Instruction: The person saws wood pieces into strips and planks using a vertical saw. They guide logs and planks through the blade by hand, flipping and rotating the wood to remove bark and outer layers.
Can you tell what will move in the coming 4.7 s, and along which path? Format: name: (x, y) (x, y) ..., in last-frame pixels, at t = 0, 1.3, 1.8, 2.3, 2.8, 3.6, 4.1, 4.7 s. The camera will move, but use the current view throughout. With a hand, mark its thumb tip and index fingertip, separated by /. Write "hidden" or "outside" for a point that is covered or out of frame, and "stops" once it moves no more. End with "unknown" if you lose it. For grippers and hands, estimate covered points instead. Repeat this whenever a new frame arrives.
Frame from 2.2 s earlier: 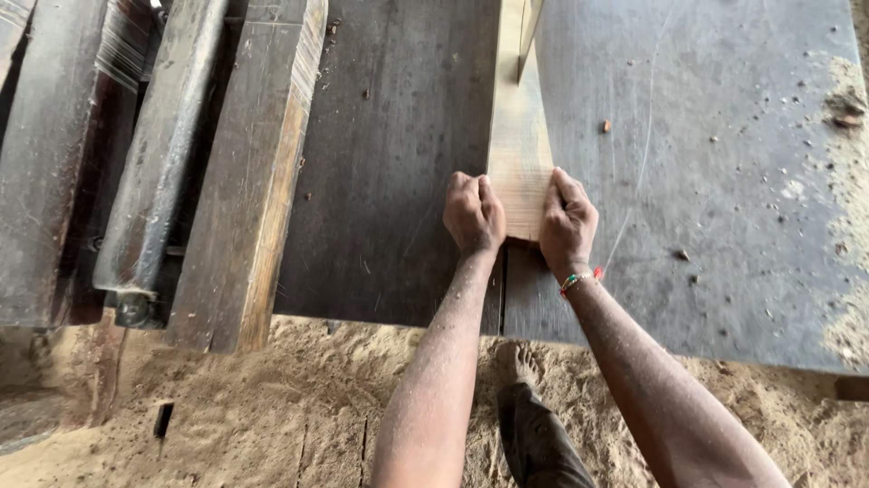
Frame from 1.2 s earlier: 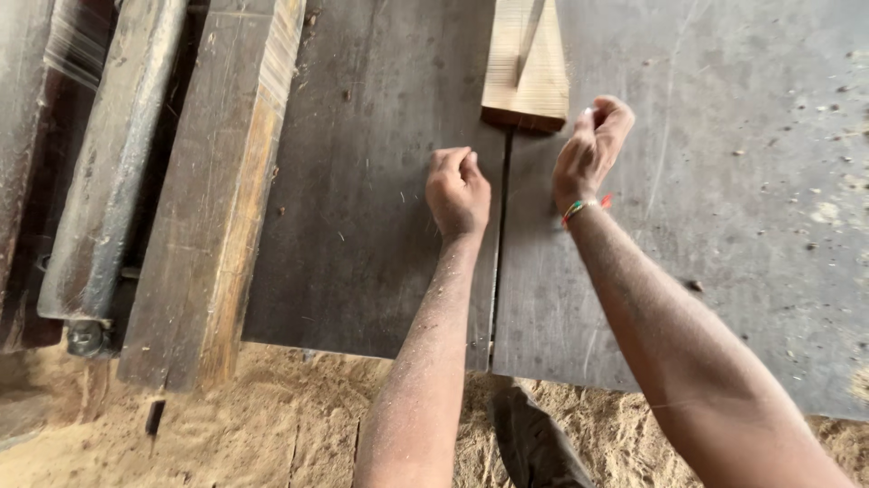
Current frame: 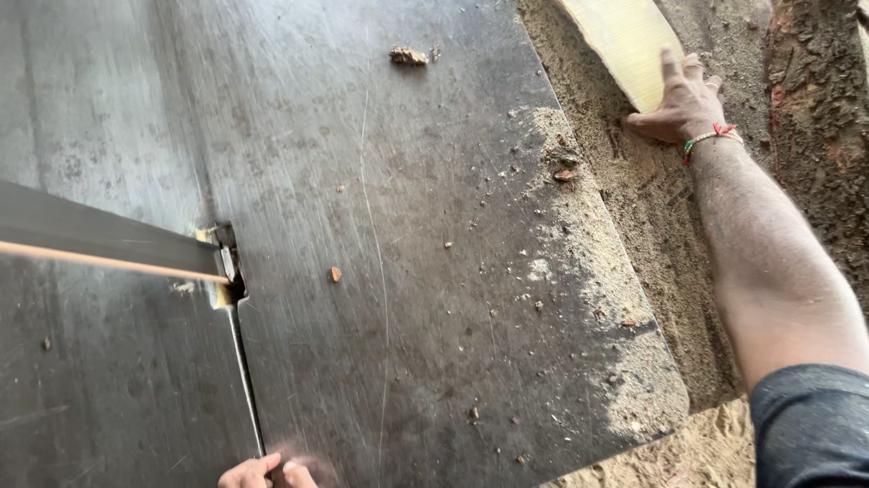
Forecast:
short wood block with bark-covered end: (625, 41) outside outside (214, 373) (211, 277) (248, 190) (262, 286) (190, 447)
right hand: (624, 131)/(668, 56) outside outside (313, 427)/(339, 372) (285, 303)/(303, 262) (255, 177)/(270, 145) (330, 342)/(326, 314) outside/(299, 443)

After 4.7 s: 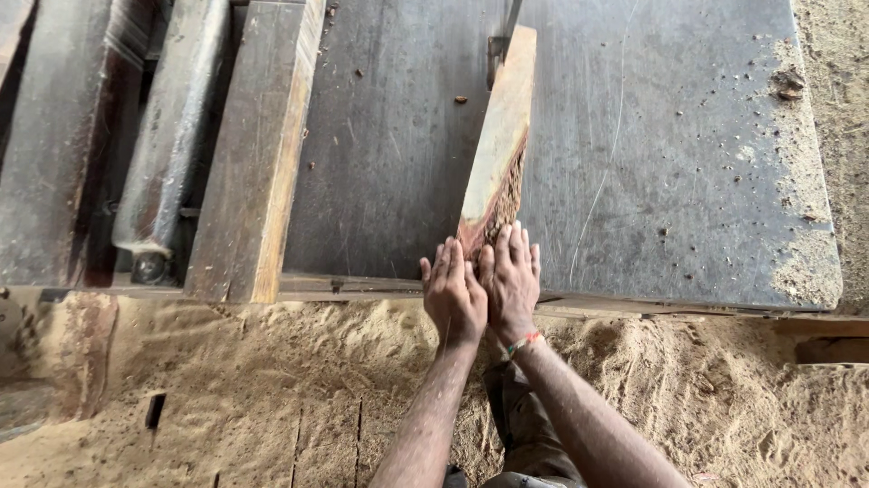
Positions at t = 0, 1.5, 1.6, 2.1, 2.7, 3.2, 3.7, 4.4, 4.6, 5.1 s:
short wood block with bark-covered end: (500, 152) (539, 11) (539, 11) hidden hidden hidden hidden hidden hidden hidden
long bark slab with knotted end: hidden outside outside outside outside (604, 314) (510, 296) (446, 195) (440, 181) (521, 237)
left hand: (464, 260)/(454, 241) (448, 143)/(444, 143) (451, 163)/(448, 166) (480, 349)/(468, 346) (688, 425)/(652, 389) (382, 461)/(357, 452) outside (363, 352)/(356, 351) (393, 305)/(393, 303) (540, 403)/(503, 361)
right hand: (479, 251)/(510, 221) (721, 300)/(737, 272) (808, 394)/outside outside (690, 405)/(667, 401) (535, 381)/(568, 360) (463, 347)/(520, 325) (445, 178)/(471, 191) (445, 149)/(477, 138) (553, 421)/(572, 364)

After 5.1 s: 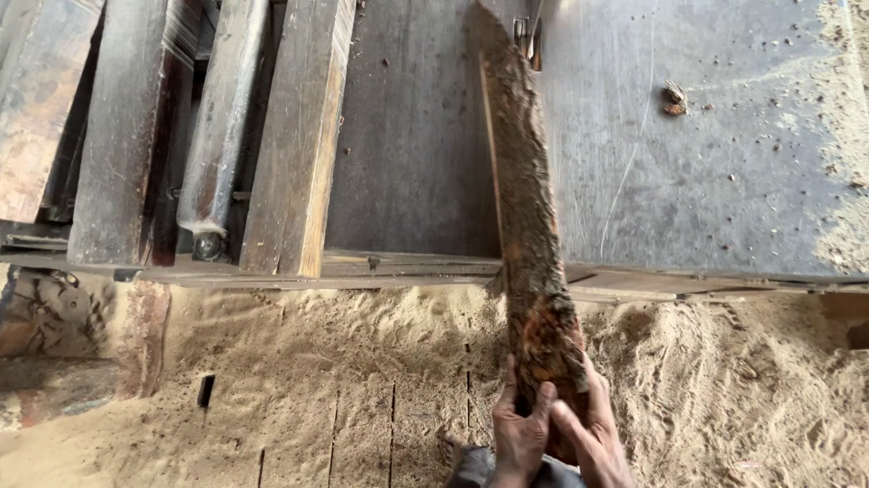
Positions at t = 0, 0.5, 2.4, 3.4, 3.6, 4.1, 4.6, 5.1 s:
long bark slab with knotted end: (527, 210) (542, 172) (556, 101) (540, 114) (543, 72) (530, 11) outside outside
left hand: (547, 381)/(513, 343) (548, 318)/(520, 295) (524, 242)/(497, 228) (519, 241)/(499, 237) (522, 194)/(502, 196) (507, 102)/(493, 109) (507, 156)/(487, 150) (581, 211)/(540, 179)
right hand: (559, 397)/(580, 346) (573, 318)/(582, 304) (566, 233)/(563, 212) (533, 237)/(540, 225) (535, 188)/(544, 177) (519, 96)/(533, 85) (657, 148)/(678, 121) outside

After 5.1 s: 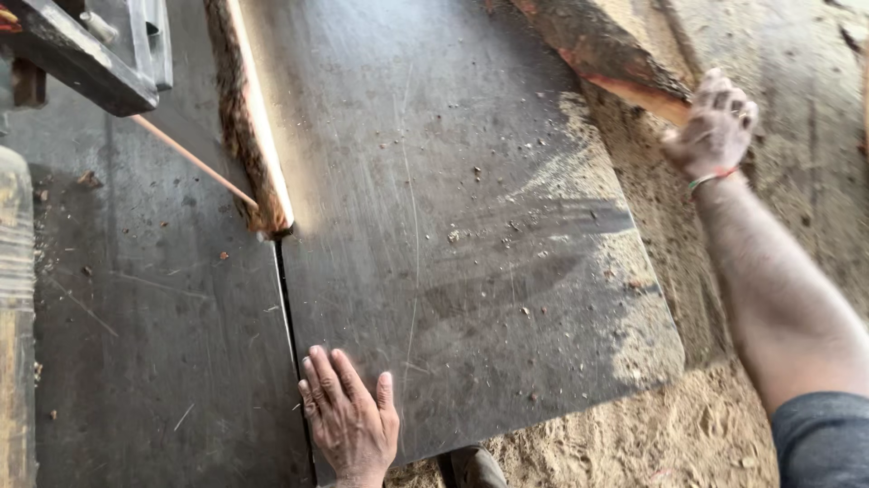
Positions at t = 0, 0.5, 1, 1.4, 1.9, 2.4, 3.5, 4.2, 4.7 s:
narrow bark-covered offcut: (604, 52) (510, 127) outside outside (273, 469) (242, 342) (237, 189) (248, 142) (248, 142)
left hand: (387, 376)/(332, 350) (405, 400)/(361, 354) outside outside outside (364, 436)/(297, 401) (278, 245)/(230, 238) (315, 357)/(315, 355) (326, 388)/(312, 383)
right hand: (673, 134)/(715, 82) (506, 207)/(525, 213) outside outside outside outside/(392, 452) (308, 298)/(318, 254) (579, 373)/(604, 341) outside

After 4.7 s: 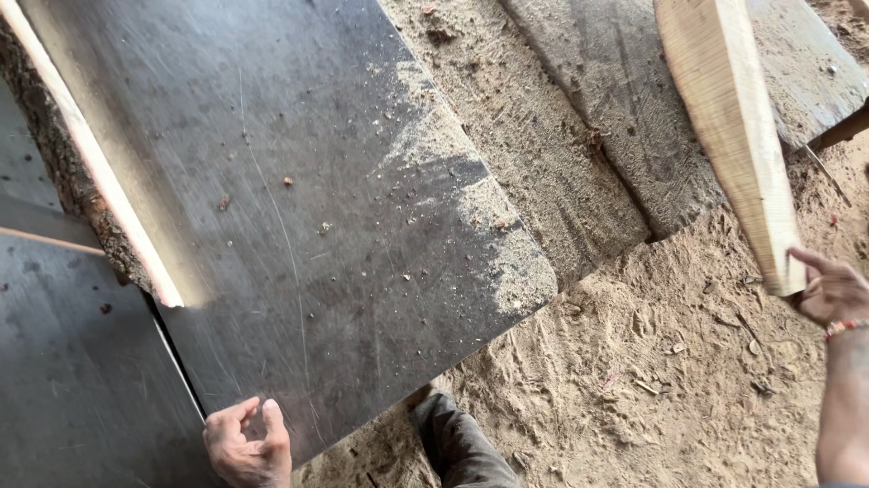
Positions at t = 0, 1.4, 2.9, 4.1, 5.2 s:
large tapered slab with bark edge: (726, 115) outside outside outside outside
left hand: (270, 404)/(254, 404) outside outside outside (156, 434)/(157, 398)
right hand: (793, 240)/(777, 247) outside outside/(262, 467) outside/(237, 453) (231, 480)/(188, 397)

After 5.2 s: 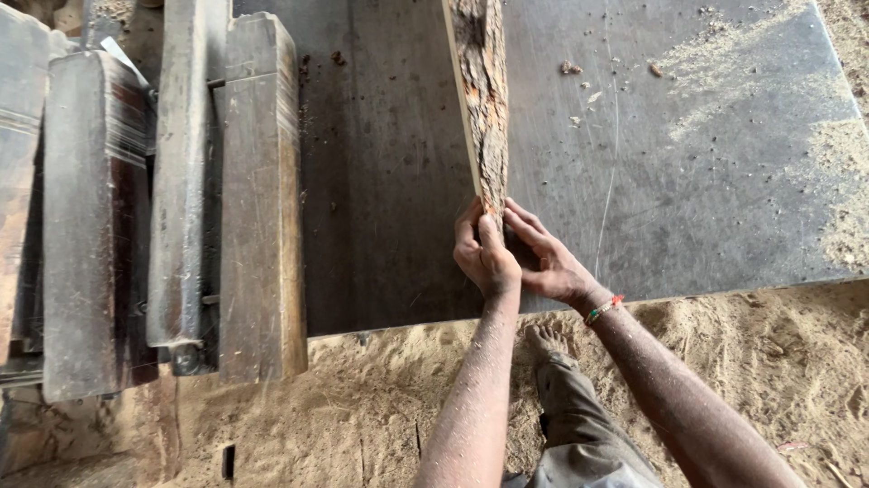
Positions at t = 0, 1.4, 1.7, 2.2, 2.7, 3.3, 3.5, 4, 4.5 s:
large tapered slab with bark edge: (479, 88) outside outside outside outside (641, 122) (612, 234) (544, 344) (545, 279)
small tapered wood plank: hidden hidden hidden outside outside (758, 26) stops
left hand: (483, 216)/(480, 197) (438, 190)/(442, 196) (472, 226)/(477, 233) (477, 228)/(481, 237) (476, 225)/(480, 235) (557, 287)/(547, 289) (591, 377)/(562, 372) (566, 487)/outside (570, 416)/(563, 454)
right hand: (507, 278)/(504, 205) (551, 210)/(550, 209) (640, 183)/(635, 178) (689, 79)/(691, 79) (648, 54)/(682, 21) (590, 190)/(658, 131) (570, 314)/(637, 257) (536, 462)/(593, 392) (530, 365)/(589, 298)

